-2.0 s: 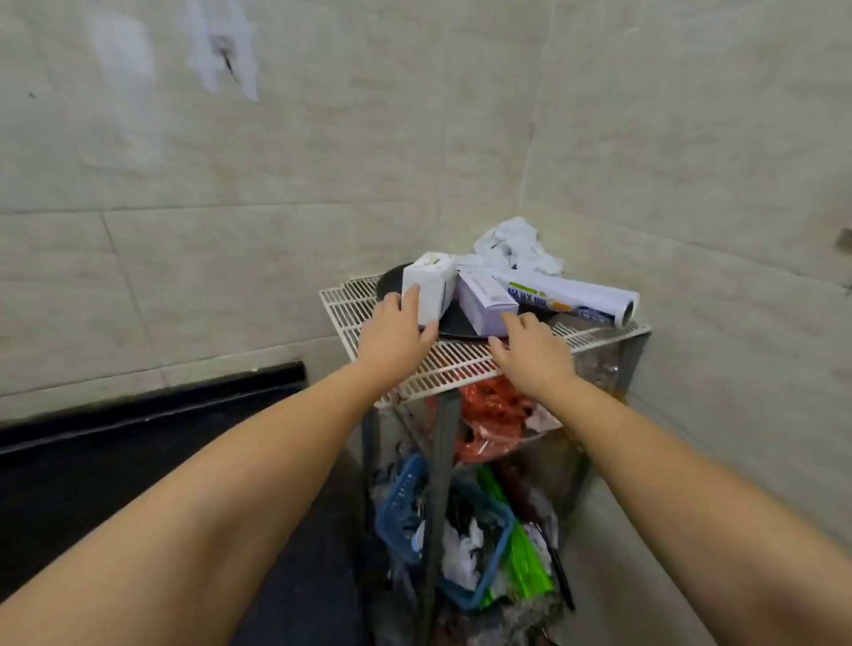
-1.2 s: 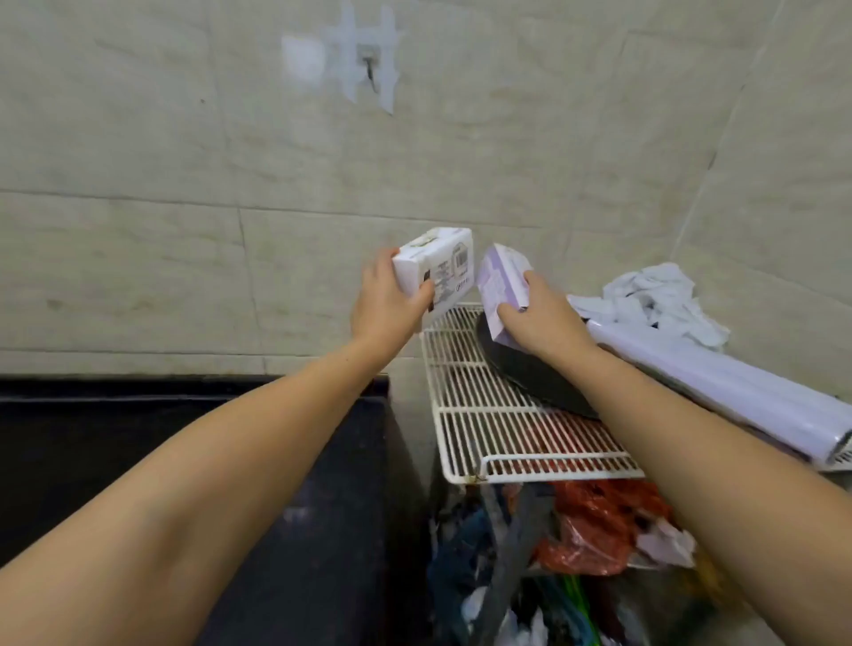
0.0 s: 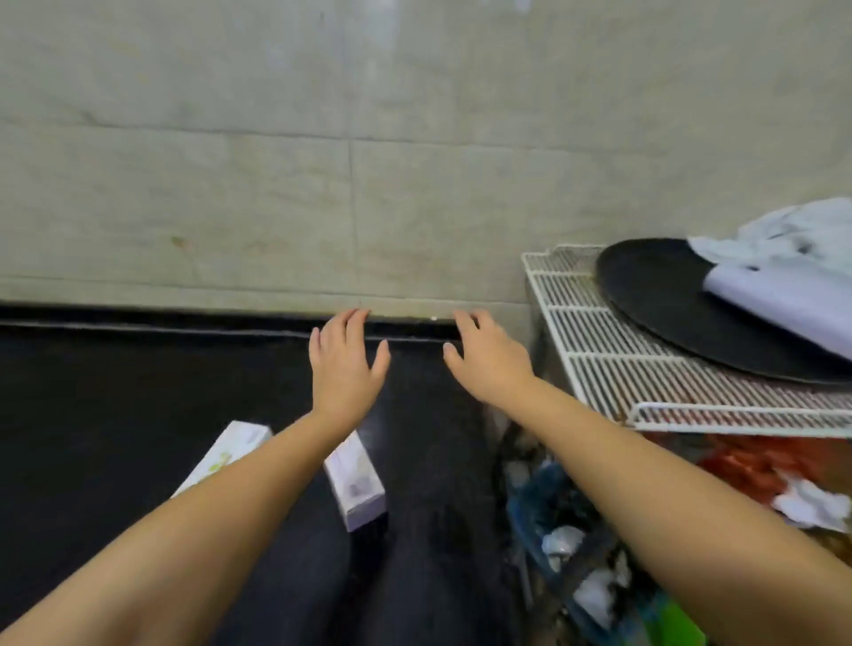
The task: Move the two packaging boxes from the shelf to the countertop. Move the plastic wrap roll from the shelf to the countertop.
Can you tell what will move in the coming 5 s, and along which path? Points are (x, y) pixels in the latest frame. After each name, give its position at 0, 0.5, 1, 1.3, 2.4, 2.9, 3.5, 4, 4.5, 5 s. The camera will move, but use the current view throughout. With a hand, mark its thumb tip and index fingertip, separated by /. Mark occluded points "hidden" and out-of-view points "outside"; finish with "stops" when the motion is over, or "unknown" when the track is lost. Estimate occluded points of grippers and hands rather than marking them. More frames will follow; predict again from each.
purple cardboard box: (354, 481) (354, 481) (354, 481) (354, 481) (350, 465) (251, 429) outside outside outside outside
thick plastic wrap roll: (788, 304) (788, 304) (851, 339) outside (424, 388) (338, 392) outside outside outside outside
printed paper wrapper sleeve: (803, 304) (803, 304) outside outside (432, 392) (343, 394) outside outside outside outside
left hand: (380, 344)/(362, 313) (739, 332)/(718, 326) (743, 342)/(718, 322) (742, 341)/(717, 323) (377, 431)/(311, 427) (252, 415)/(228, 400) outside outside outside outside
right hand: (445, 339)/(455, 309) (769, 340)/(776, 300) (825, 323)/outside (823, 307)/outside (391, 372)/(415, 376) (311, 357)/(326, 381) outside outside outside outside

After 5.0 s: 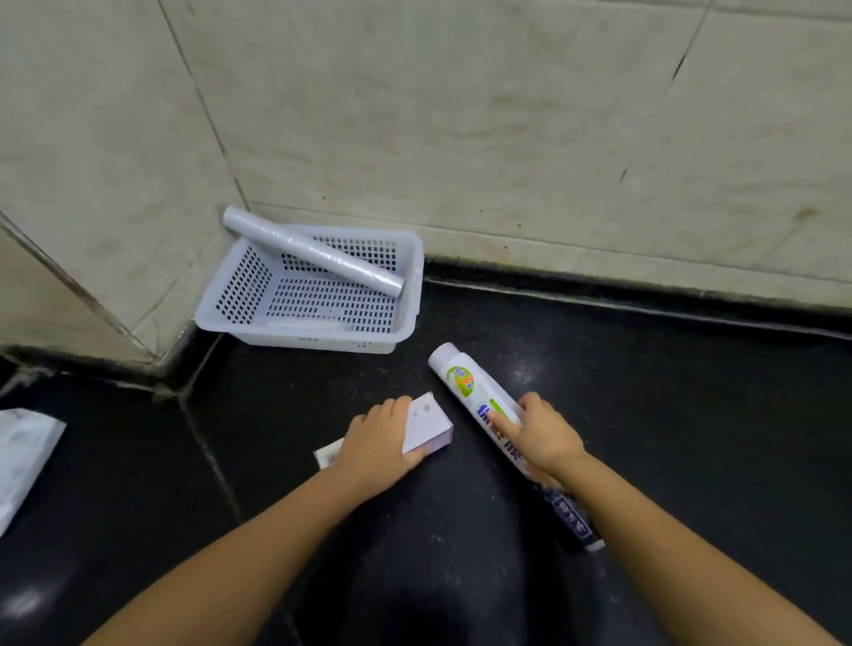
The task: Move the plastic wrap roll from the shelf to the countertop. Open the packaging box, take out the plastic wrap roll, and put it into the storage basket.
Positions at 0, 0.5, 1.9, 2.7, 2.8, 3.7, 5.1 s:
purple cardboard box: (399, 433) (417, 373) (477, 340) (450, 322) (450, 322) (385, 466) (383, 476)
clear folded plastic packet: hidden hidden (498, 335) (512, 303) (515, 305) (455, 340) (289, 318)
left hand: (436, 437)/(411, 401) (457, 387)/(449, 322) (492, 379)/(487, 310) (476, 348)/(494, 287) (466, 355)/(492, 292) (429, 448)/(402, 380) (300, 333)/(293, 338)
right hand: (490, 411)/(519, 410) (467, 355)/(467, 330) (531, 325)/(525, 309) (507, 313)/(514, 305) (510, 316)/(520, 327) (507, 330)/(506, 337) (286, 311)/(291, 291)

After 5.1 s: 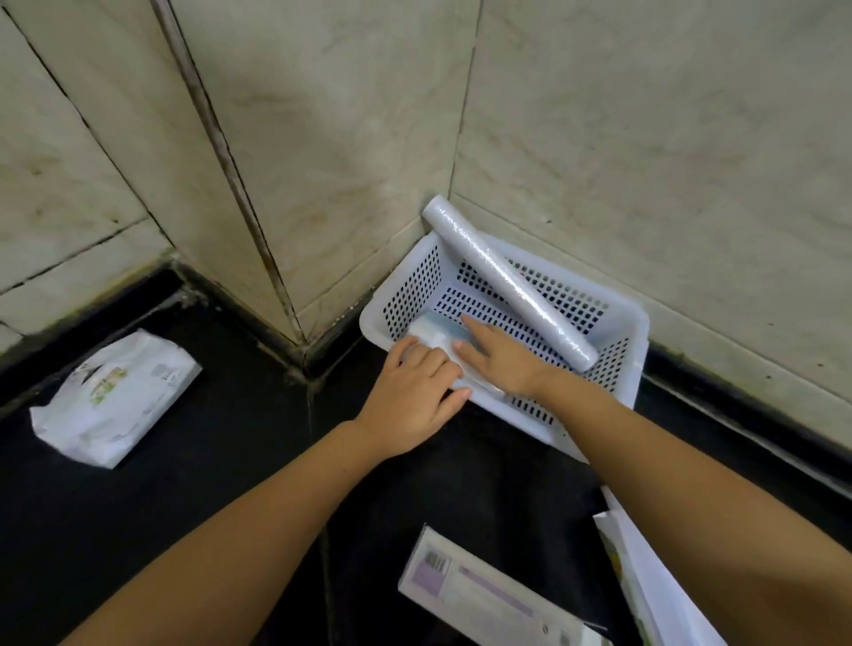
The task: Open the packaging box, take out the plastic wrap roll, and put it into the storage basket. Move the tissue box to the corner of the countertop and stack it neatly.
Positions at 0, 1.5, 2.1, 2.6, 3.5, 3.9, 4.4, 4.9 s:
thick plastic wrap roll: (659, 586) (729, 455) (483, 285) (484, 299) hidden hidden hidden (491, 296)
left hand: (465, 387)/(450, 383) (569, 501)/(572, 482) (493, 414)/(473, 398) (492, 410)/(475, 389) outside unknown
right hand: (452, 343)/(460, 313) (758, 507)/(786, 460) (489, 322)/(501, 274) (523, 332)/(547, 281) unknown

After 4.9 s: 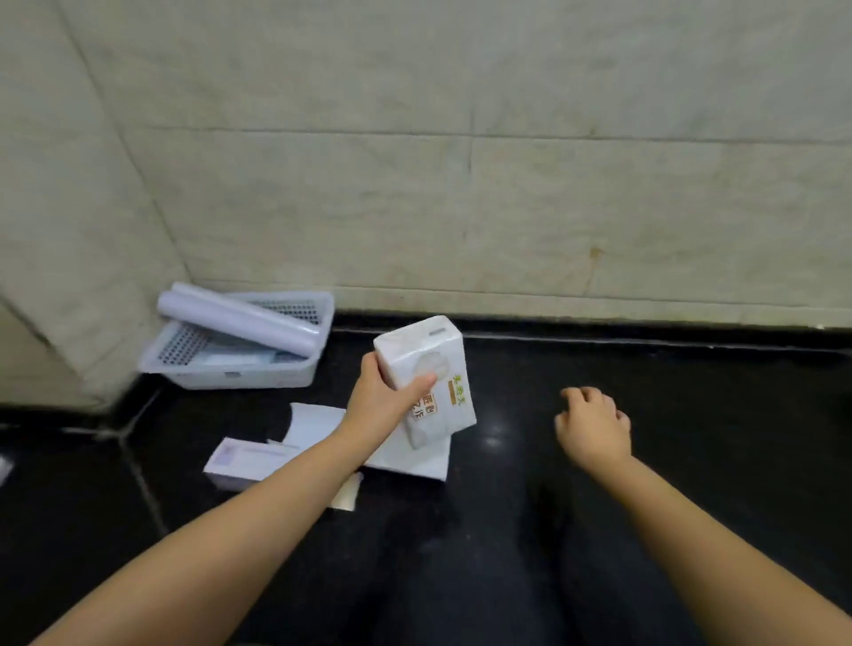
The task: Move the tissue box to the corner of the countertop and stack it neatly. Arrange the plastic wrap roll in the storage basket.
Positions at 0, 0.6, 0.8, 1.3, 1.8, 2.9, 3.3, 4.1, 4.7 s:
white rectangular tissue pack: (429, 380) outside outside outside outside outside outside stops
clear folded plastic packet: (233, 357) (233, 357) (233, 357) (233, 357) (233, 357) (233, 357) (233, 357) (226, 360) (233, 329)
left hand: (432, 376)/(402, 355) outside outside outside outside outside outside (199, 359)/(212, 366) (212, 363)/(214, 366)
right hand: (563, 414)/(566, 392) (84, 441)/(83, 424) (4, 469)/outside outside outside outside (45, 423)/(10, 406) (250, 372)/(248, 358) (262, 315)/(245, 303)

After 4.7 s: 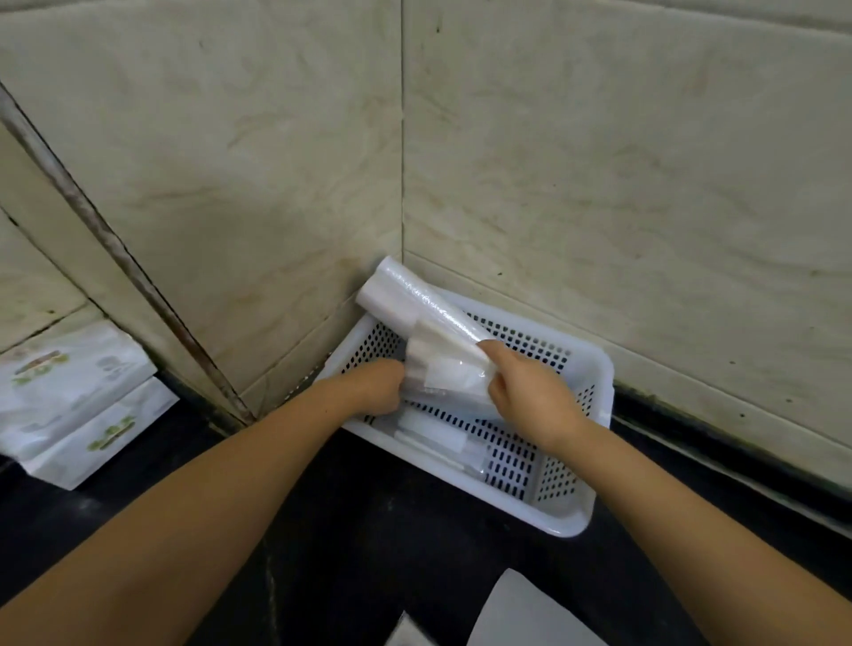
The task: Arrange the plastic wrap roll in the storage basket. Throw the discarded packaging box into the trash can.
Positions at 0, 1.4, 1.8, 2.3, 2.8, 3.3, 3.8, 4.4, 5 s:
purple cardboard box: (409, 633) (409, 633) (409, 633) (409, 633) (409, 633) (409, 633) outside outside outside
thick plastic wrap roll: (413, 320) (413, 320) (413, 320) (461, 341) (475, 313) (471, 334) stops
printed paper wrapper sleeve: (526, 615) (526, 615) (526, 615) (526, 615) (526, 615) (526, 615) outside outside hidden
clear folded plastic packet: (446, 380) (429, 427) (422, 420) (431, 434) stops
thin shiny plastic wrap roll: (446, 308) (446, 308) (446, 308) (453, 331) (459, 353) (461, 362) (457, 369) stops
left hand: (393, 396)/(394, 402) (393, 394)/(401, 391) (382, 409)/(425, 393) (414, 358)/(413, 373) (458, 372)/(466, 334) (465, 397)/(472, 352) outside outside unknown
right hand: (496, 372)/(474, 337) (438, 396)/(439, 403) (434, 436)/(424, 398) (468, 372)/(478, 329) (486, 336)/(491, 301) (537, 347)/(538, 307) outside outside unknown

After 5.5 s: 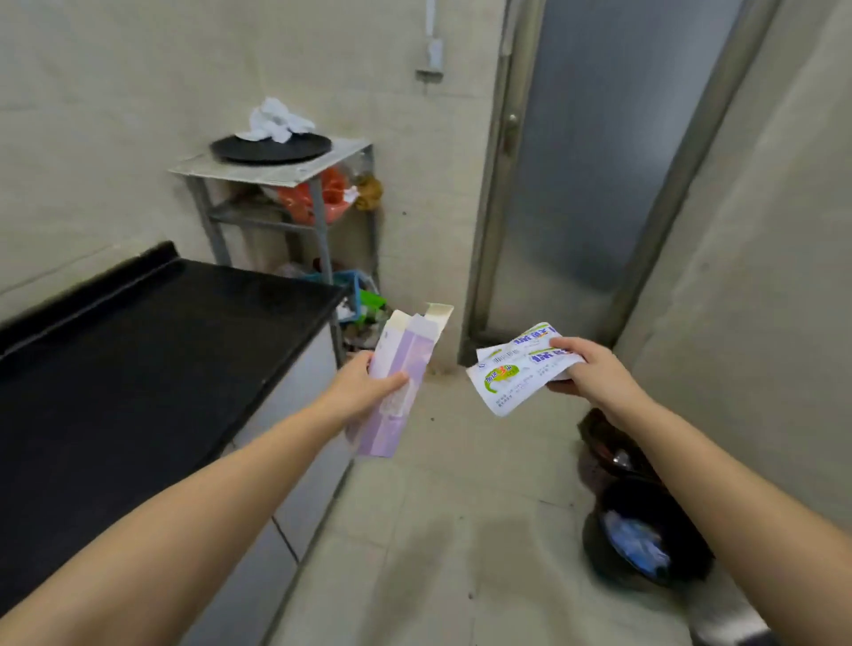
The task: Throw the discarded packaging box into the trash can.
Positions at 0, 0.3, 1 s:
purple cardboard box: (399, 382) (549, 374) (663, 432)
printed paper wrapper sleeve: (520, 369) (664, 396) (750, 454)
left hand: (406, 375)/(388, 365) (573, 363)/(552, 355) (704, 402)/(675, 395)
right hand: (565, 368)/(545, 345) (692, 402)/(702, 380) (791, 430)/(787, 411)

